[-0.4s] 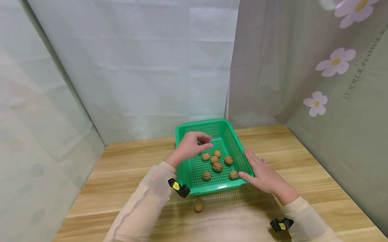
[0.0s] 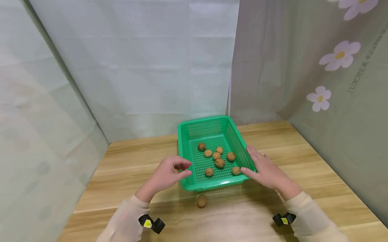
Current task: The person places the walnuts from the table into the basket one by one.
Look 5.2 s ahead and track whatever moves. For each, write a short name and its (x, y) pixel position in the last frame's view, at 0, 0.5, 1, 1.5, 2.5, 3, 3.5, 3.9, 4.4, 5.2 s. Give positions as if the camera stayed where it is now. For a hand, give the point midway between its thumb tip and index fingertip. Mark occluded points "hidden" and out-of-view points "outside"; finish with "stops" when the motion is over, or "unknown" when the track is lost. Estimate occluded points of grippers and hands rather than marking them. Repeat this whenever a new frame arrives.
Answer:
light brown walnut: (202, 201) (202, 201) (202, 201) (203, 202) (185, 203) (187, 177) (202, 149) (206, 142) (207, 150) (208, 164)
left hand: (186, 169) (174, 193) (188, 204) (196, 205) (182, 206) (184, 180) (198, 152) (202, 145) (200, 152) (204, 146)

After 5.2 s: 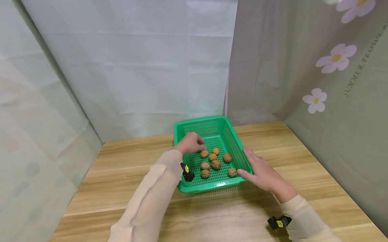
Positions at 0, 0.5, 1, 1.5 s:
left hand: (200, 147) (183, 159) (144, 178) (132, 182)

